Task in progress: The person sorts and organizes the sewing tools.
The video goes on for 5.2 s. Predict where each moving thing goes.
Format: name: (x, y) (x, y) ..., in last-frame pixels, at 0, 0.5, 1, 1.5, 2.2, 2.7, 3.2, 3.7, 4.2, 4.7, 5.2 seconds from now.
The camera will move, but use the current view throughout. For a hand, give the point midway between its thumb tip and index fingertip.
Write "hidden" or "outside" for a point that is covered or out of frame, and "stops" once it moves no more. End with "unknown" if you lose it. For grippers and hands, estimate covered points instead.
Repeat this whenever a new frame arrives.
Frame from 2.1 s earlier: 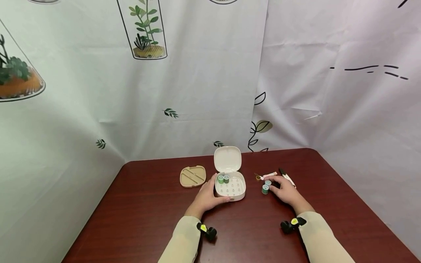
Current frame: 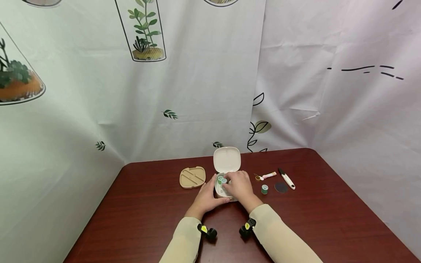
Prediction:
teal green thread spool: (264, 189) (264, 189) (264, 189) (264, 189) (264, 189) (264, 189) (265, 188) (265, 188) (264, 188) (257, 179) (243, 173)
right hand: (221, 184) (220, 187) (220, 186) (219, 188) (229, 179) (257, 178) (260, 187) (261, 190) (260, 190) (253, 181) (238, 175)

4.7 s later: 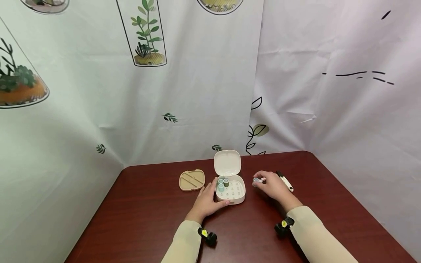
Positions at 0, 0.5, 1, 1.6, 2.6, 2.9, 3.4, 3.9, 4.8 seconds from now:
teal green thread spool: (256, 181) (242, 174) (232, 180) (228, 185) stops
right hand: (252, 183) (237, 177) (226, 183) (224, 188) (223, 189) (224, 189) (233, 179) (238, 188) (233, 191)

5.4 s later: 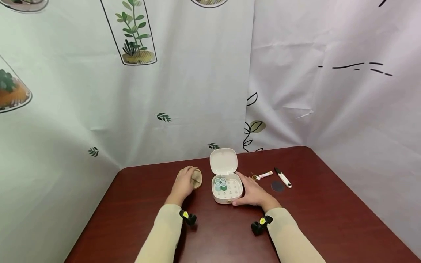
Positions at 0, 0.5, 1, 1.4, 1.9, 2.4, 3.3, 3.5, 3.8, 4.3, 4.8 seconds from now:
tan divider tray: (191, 178) (191, 179) (193, 178) (198, 178) (207, 180) (220, 183) (229, 186) stops
left hand: (190, 176) (191, 185) (193, 182) (197, 181) (206, 184) (220, 187) (230, 189) (229, 190) (228, 190) (227, 184) (219, 187)

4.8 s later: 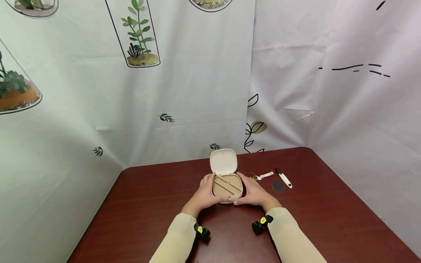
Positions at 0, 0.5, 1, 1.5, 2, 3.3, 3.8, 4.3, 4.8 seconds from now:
white thread snips with black tip: (284, 178) (284, 178) (284, 178) (282, 177) (282, 174) (236, 178) (228, 184) stops
right hand: (232, 189) (233, 189) (254, 176) (285, 178) (281, 178) (235, 181) (228, 188) (225, 190) (224, 190)

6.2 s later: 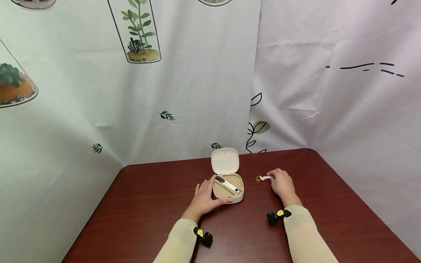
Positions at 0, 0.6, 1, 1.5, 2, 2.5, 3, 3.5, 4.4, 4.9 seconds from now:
pale pink seam ripper: (268, 177) (269, 174) (259, 173) (236, 175) (229, 180) stops
gold ring thimble: (258, 178) (258, 178) (258, 178) (258, 178) (258, 178) (258, 178) (258, 178) (258, 178) (258, 177) (246, 174)
right hand: (268, 179) (268, 176) (258, 174) (236, 178) (229, 184) (226, 183) (229, 178) (252, 173) (254, 178) (243, 177)

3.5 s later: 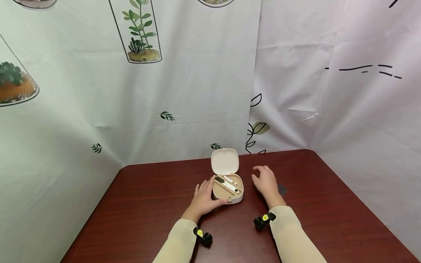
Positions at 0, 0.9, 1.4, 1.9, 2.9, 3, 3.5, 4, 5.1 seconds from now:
gold ring thimble: (258, 179) (258, 178) (246, 174) (239, 180) stops
small silver needle threader: hidden hidden hidden hidden hidden hidden (260, 178) (261, 177) (242, 172)
right hand: (251, 173) (254, 179) (243, 177) (234, 185) (234, 185) (237, 181) (262, 177) (261, 181) (241, 175)

